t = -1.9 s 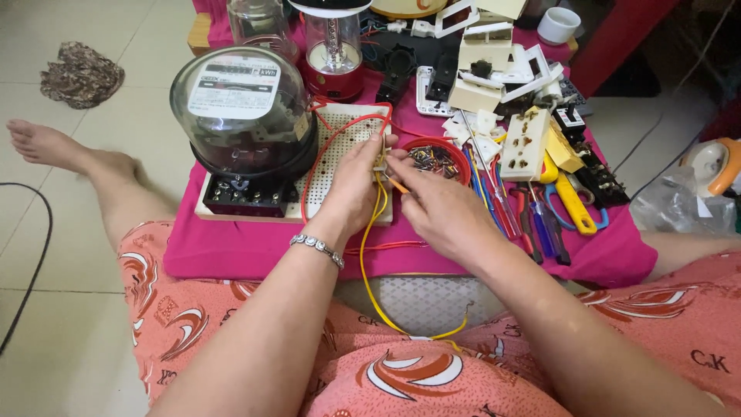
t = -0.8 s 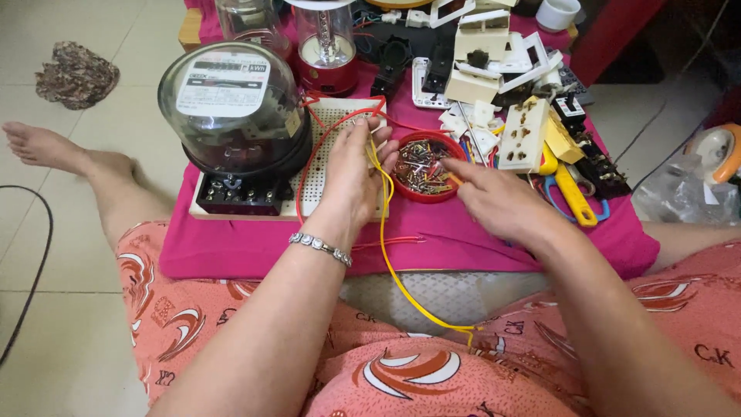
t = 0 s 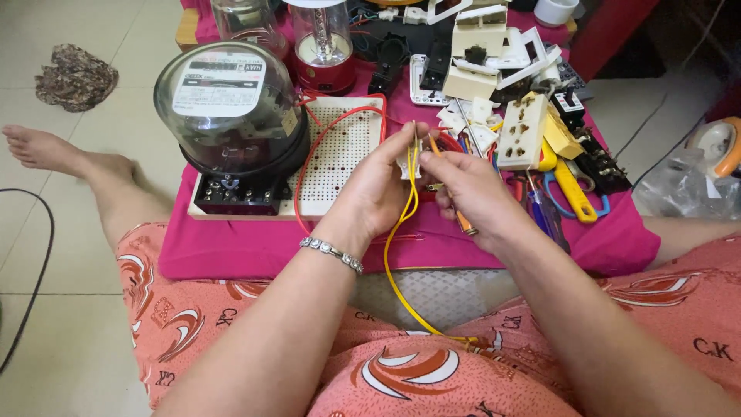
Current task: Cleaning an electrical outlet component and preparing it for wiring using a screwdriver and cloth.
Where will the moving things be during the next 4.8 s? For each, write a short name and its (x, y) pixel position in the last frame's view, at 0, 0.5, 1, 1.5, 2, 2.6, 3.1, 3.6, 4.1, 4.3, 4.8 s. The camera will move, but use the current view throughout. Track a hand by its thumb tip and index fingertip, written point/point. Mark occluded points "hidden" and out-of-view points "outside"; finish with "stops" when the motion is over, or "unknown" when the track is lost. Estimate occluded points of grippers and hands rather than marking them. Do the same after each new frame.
yellow wire: (387, 255) (380, 255) (376, 251) (382, 253) (378, 252) (374, 252) (374, 246) stops
small orange screwdriver: (448, 185) (492, 126) (484, 119) (469, 133) stops
long red-handled screwdriver: (471, 139) (471, 139) (471, 139) (471, 139) (495, 168) (556, 182) (501, 205) (495, 205) (513, 210) (514, 204) (505, 206)
small white plastic outlet piece: (408, 166) (465, 137) (410, 116) stops
left hand: (408, 122)/(424, 123) (370, 111)/(384, 117) (379, 121)/(378, 130) (412, 143)/(407, 135) (371, 131)/(374, 134) (398, 130)/(402, 129) (358, 121)/(366, 122) (361, 121)/(368, 122) (367, 125)/(369, 127) (368, 127)/(369, 129) (370, 130)/(372, 134)
right hand: (423, 156)/(418, 170) (478, 141)/(475, 156) (488, 133)/(485, 129) (485, 136)/(481, 117) (497, 185)/(502, 182) (514, 189)/(502, 167) (477, 198)/(463, 182) (476, 196)/(461, 182) (478, 192)/(458, 185) (476, 202)/(460, 190) (464, 206)/(458, 230)

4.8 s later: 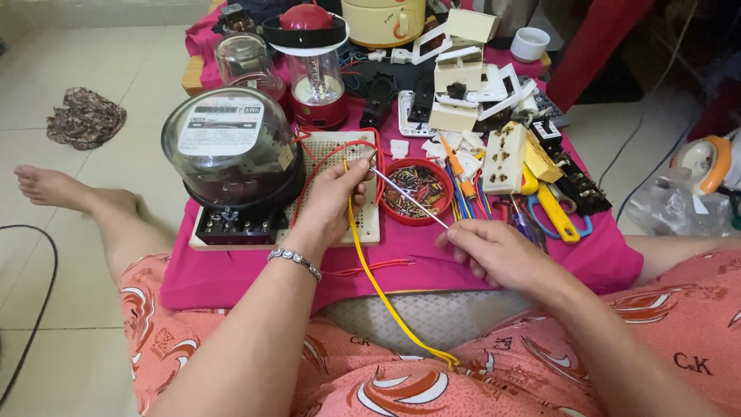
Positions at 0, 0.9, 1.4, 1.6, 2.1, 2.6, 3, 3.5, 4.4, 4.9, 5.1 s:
left hand: (364, 161)/(366, 165) (372, 163)/(373, 163) (377, 164)/(378, 165) (376, 167)/(379, 169) (380, 168)/(382, 168) (385, 165)/(385, 168) stops
right hand: (453, 229)/(449, 252) (460, 242)/(453, 239) (459, 237)/(447, 230) (459, 240)/(451, 229) (457, 229)/(451, 235) (459, 233)/(456, 230) (459, 233)/(456, 228) (461, 231)/(458, 223) (462, 230)/(455, 233) stops

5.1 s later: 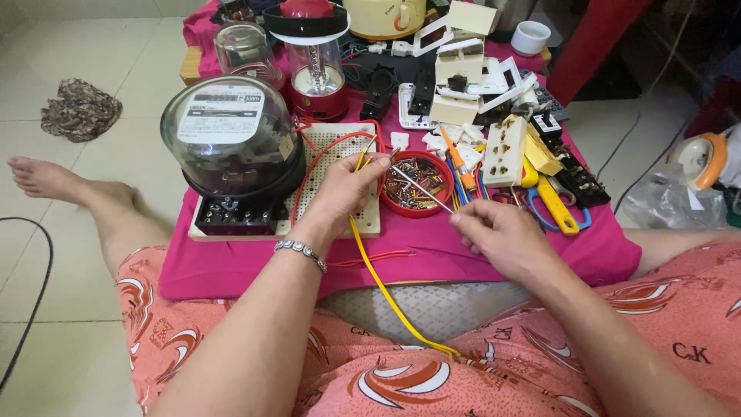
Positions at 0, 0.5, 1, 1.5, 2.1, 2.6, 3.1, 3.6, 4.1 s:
long red-handled screwdriver: (455, 213) (455, 215) (453, 214) (480, 195) (477, 192) (472, 202) (463, 212) (454, 211) (448, 214)
left hand: (390, 163)/(387, 162) (390, 164)/(387, 163) (389, 164)/(387, 163) (398, 171)/(395, 162) (404, 175)/(404, 173) (383, 165)/(384, 148) (363, 151)/(361, 149) (352, 146)/(358, 145) (364, 151)/(366, 151)
right hand: (458, 222)/(453, 228) (460, 220)/(453, 226) (461, 219)/(454, 230) (486, 199)/(479, 211) (486, 197)/(478, 206) (472, 213)/(465, 195) (461, 219)/(449, 206) (458, 220)/(446, 212) (453, 223)/(441, 207)

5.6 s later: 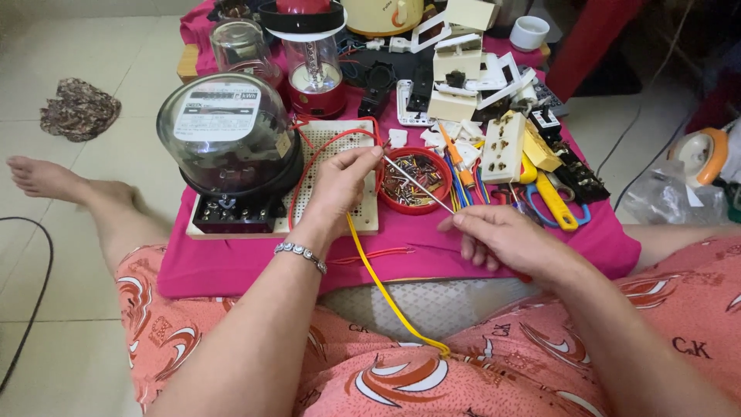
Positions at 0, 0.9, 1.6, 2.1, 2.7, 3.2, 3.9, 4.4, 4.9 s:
left hand: (378, 151)/(378, 151) (381, 158)/(383, 164) (387, 158)/(387, 160) (393, 157)/(391, 159) (393, 156)/(390, 159) (391, 156)/(387, 161) (389, 154)/(385, 161) (389, 157)/(387, 163) (391, 162)/(387, 166)
right hand: (461, 217)/(446, 227) (454, 226)/(448, 225) (457, 221)/(454, 216) (457, 222)/(457, 213) (459, 216)/(460, 210) (455, 227)/(458, 213) (457, 220)/(457, 215) (457, 217)/(453, 214) (457, 221)/(451, 219)

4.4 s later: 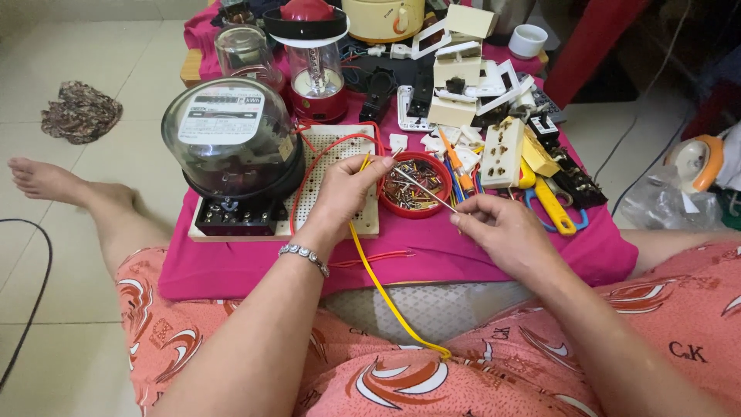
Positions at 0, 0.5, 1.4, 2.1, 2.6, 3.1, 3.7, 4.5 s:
long red-handled screwdriver: (456, 212) (452, 217) (459, 204) (458, 205) (458, 206) (458, 206) (462, 204) (489, 207)
right hand: (460, 222)/(455, 218) (459, 225)/(453, 224) (465, 214)/(461, 216) (463, 214)/(460, 215) (464, 215)/(460, 216) (464, 215)/(461, 215) (467, 213)/(464, 213) (487, 215)/(479, 189)

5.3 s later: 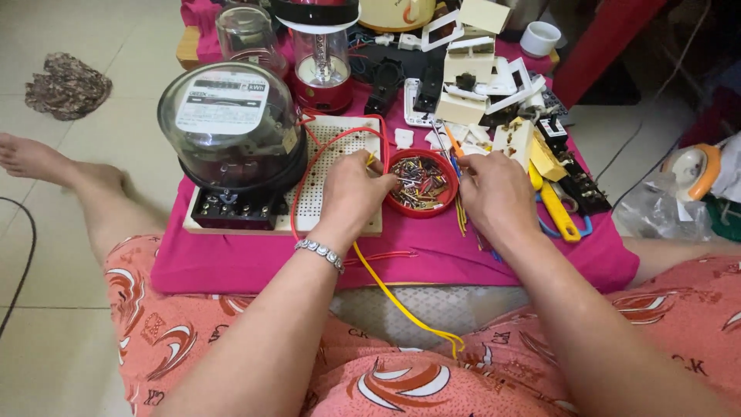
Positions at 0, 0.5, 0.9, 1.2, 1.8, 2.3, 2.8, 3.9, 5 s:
yellow wire: (366, 264) (368, 260) (369, 256) (422, 228) (455, 191) (482, 167) (478, 144) (448, 138) (501, 212)
long red wire: (310, 162) (311, 162) (397, 132) (425, 118) (393, 95) (400, 154) (454, 146) (446, 200) (505, 155)
long red-handled screwdriver: (455, 174) hidden hidden hidden hidden (479, 222) stops
left hand: (396, 182)/(383, 175) (393, 125)/(397, 126) (422, 128)/(424, 131) (346, 72)/(351, 91) (312, 66)/(335, 72) (487, 223)/(475, 207) (464, 174)/(436, 136) (404, 94)/(433, 122) (461, 113)/(411, 47)
right hand: (467, 180)/(459, 165) (418, 163)/(427, 136) (437, 154)/(438, 135) (427, 160)/(421, 164) (439, 150)/(426, 151) (499, 115)/(496, 102) (494, 114)/(475, 120) (422, 169)/(414, 167) (539, 102)/(522, 116)

